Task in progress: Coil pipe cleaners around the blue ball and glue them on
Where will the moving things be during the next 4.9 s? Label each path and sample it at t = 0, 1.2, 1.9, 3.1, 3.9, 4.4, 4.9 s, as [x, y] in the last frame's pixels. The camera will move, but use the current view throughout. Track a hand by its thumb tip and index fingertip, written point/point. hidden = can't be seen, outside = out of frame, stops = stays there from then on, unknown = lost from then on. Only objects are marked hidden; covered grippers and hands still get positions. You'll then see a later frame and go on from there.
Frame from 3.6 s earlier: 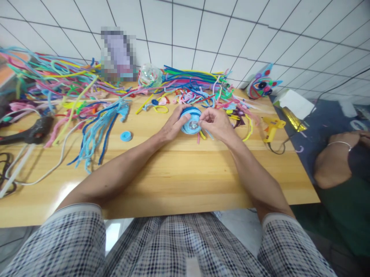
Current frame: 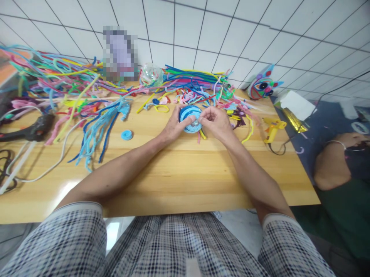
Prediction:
yellow hot glue gun: [273, 127] [273, 127] [273, 127] hidden [216, 135] [211, 134] [211, 133]

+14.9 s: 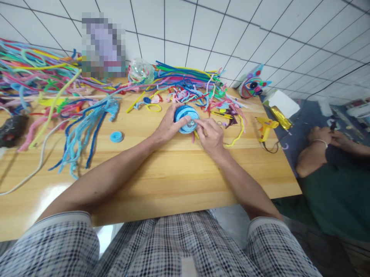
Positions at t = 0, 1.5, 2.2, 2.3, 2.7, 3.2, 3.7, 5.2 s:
left hand: [190, 117]/[185, 107] [187, 125]/[183, 105] [189, 122]/[179, 104] [189, 120]/[178, 104] [188, 123]/[175, 106] [189, 127]/[175, 110] [189, 127]/[177, 108] [187, 123]/[179, 107]
right hand: [199, 125]/[191, 121] [198, 125]/[191, 120] [191, 126]/[191, 116] stops

